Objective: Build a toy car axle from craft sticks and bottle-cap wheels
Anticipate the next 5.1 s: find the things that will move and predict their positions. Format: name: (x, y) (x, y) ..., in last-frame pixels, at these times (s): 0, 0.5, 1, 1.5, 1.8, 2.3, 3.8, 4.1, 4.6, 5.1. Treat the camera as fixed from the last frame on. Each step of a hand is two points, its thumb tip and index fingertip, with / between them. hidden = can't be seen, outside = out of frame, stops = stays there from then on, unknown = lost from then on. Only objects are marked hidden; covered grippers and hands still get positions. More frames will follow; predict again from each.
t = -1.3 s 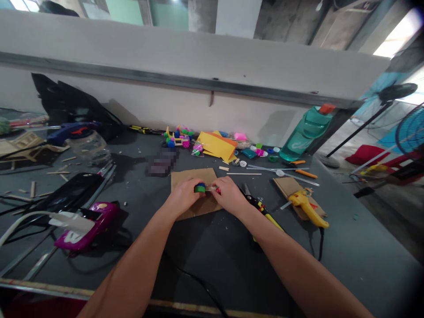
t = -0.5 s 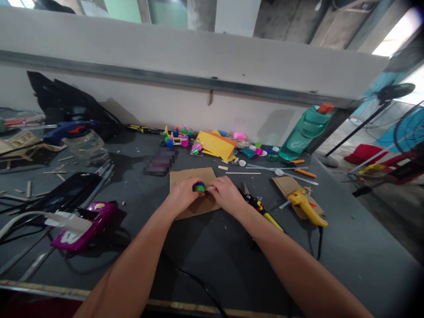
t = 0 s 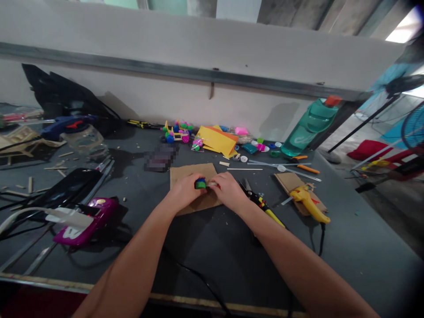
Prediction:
craft-stick axle with bottle-cap wheels: (207, 184) (207, 185) (209, 185) (208, 185) (208, 186) (208, 186) (219, 201) (214, 207) (211, 189) (210, 189)
left hand: (205, 190)/(206, 179) (205, 188)/(207, 183) (204, 187)/(207, 183) (207, 187)/(206, 185) (207, 187)/(207, 186) (207, 187)/(207, 186) (215, 206)/(213, 206) (209, 213)/(210, 210) (207, 194)/(209, 189) (209, 194)/(211, 189)
right hand: (211, 186)/(209, 187) (211, 187)/(208, 187) (217, 191)/(210, 178) (214, 191)/(208, 179) (213, 191)/(208, 179) (212, 191)/(208, 181) (222, 203)/(218, 202) (216, 210)/(214, 211) (214, 190)/(211, 191) (213, 192)/(210, 190)

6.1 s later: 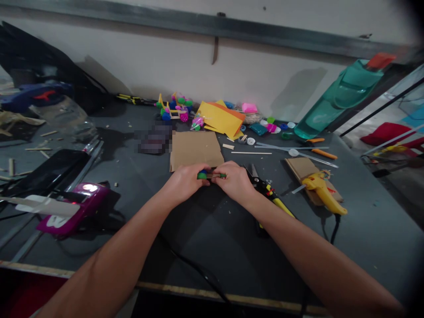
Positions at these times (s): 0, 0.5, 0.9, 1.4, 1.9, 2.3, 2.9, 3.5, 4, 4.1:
left hand: (207, 181)/(211, 170) (208, 181)/(211, 172) (208, 181)/(211, 172) (211, 184)/(213, 172) (213, 181)/(216, 174) (213, 179)/(216, 178) (213, 179)/(216, 177) (212, 180)/(216, 179) (212, 182)/(217, 175) (212, 185)/(217, 171)
right hand: (215, 177)/(211, 179) (214, 177)/(210, 178) (214, 177)/(211, 177) (220, 183)/(217, 164) (221, 187)/(222, 176) (223, 184)/(223, 175) (222, 183)/(220, 174) (221, 184)/(219, 176) (220, 186)/(218, 174) (220, 187)/(218, 171)

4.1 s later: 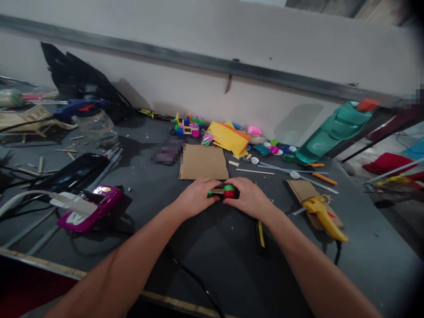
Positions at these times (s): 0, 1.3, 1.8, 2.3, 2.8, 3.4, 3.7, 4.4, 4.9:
craft-stick axle with bottle-cap wheels: (221, 192) (212, 191) (214, 192) (222, 193) stops
left hand: (218, 198)/(224, 186) (206, 195)/(212, 186) (206, 196)/(212, 187) (218, 196)/(222, 190) (219, 194)/(222, 194) stops
right hand: (226, 202)/(224, 186) (218, 193)/(217, 193) (218, 197)/(217, 191) (229, 202)/(227, 190) stops

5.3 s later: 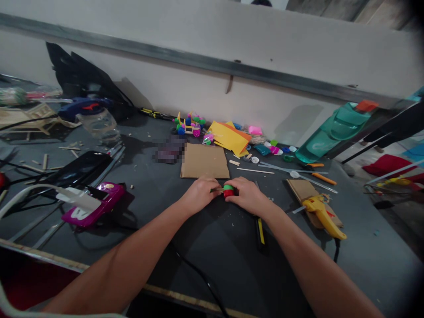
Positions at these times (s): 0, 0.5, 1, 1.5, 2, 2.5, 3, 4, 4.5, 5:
left hand: (221, 192)/(222, 194) (221, 192)/(222, 195) (219, 198)/(222, 181) (207, 193)/(209, 186) (207, 192)/(211, 186) (207, 192)/(212, 187) (208, 192)/(211, 188) (208, 195)/(212, 182) (211, 196)/(214, 179) (210, 197)/(212, 182)
right hand: (226, 199)/(224, 190) (225, 199)/(223, 191) (226, 200)/(223, 184) (228, 199)/(225, 190) (228, 199)/(226, 192) (228, 199)/(226, 193) (228, 199)/(226, 194) (228, 199)/(226, 185) (233, 199)/(231, 187) (240, 182)/(243, 163)

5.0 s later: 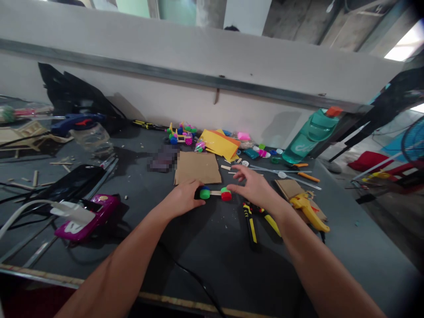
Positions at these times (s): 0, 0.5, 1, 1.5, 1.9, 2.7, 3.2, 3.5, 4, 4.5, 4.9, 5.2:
yellow hot glue gun: (306, 208) (306, 208) (303, 205) (299, 189) (235, 197) stops
right hand: (230, 186)/(232, 167) (342, 182)/(342, 175) (303, 208)/(305, 208) (301, 191)/(284, 187) (238, 188)/(229, 198) (235, 191)/(227, 205) (235, 191)/(229, 206) stops

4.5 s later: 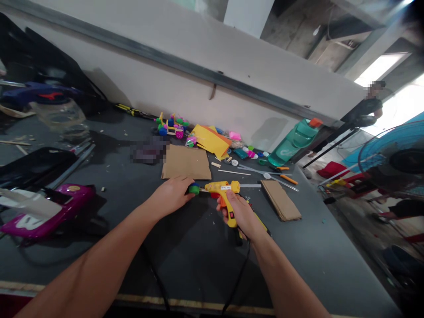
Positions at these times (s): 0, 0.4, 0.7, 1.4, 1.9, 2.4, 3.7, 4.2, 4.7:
yellow hot glue gun: (226, 195) (225, 196) (226, 197) (234, 192) (235, 197) (230, 197) stops
right hand: (226, 188)/(219, 202) (225, 188)/(219, 203) (225, 189)/(220, 204) (236, 185)/(227, 198) (233, 192)/(228, 205) (228, 195)/(225, 208) (227, 196)/(227, 211) stops

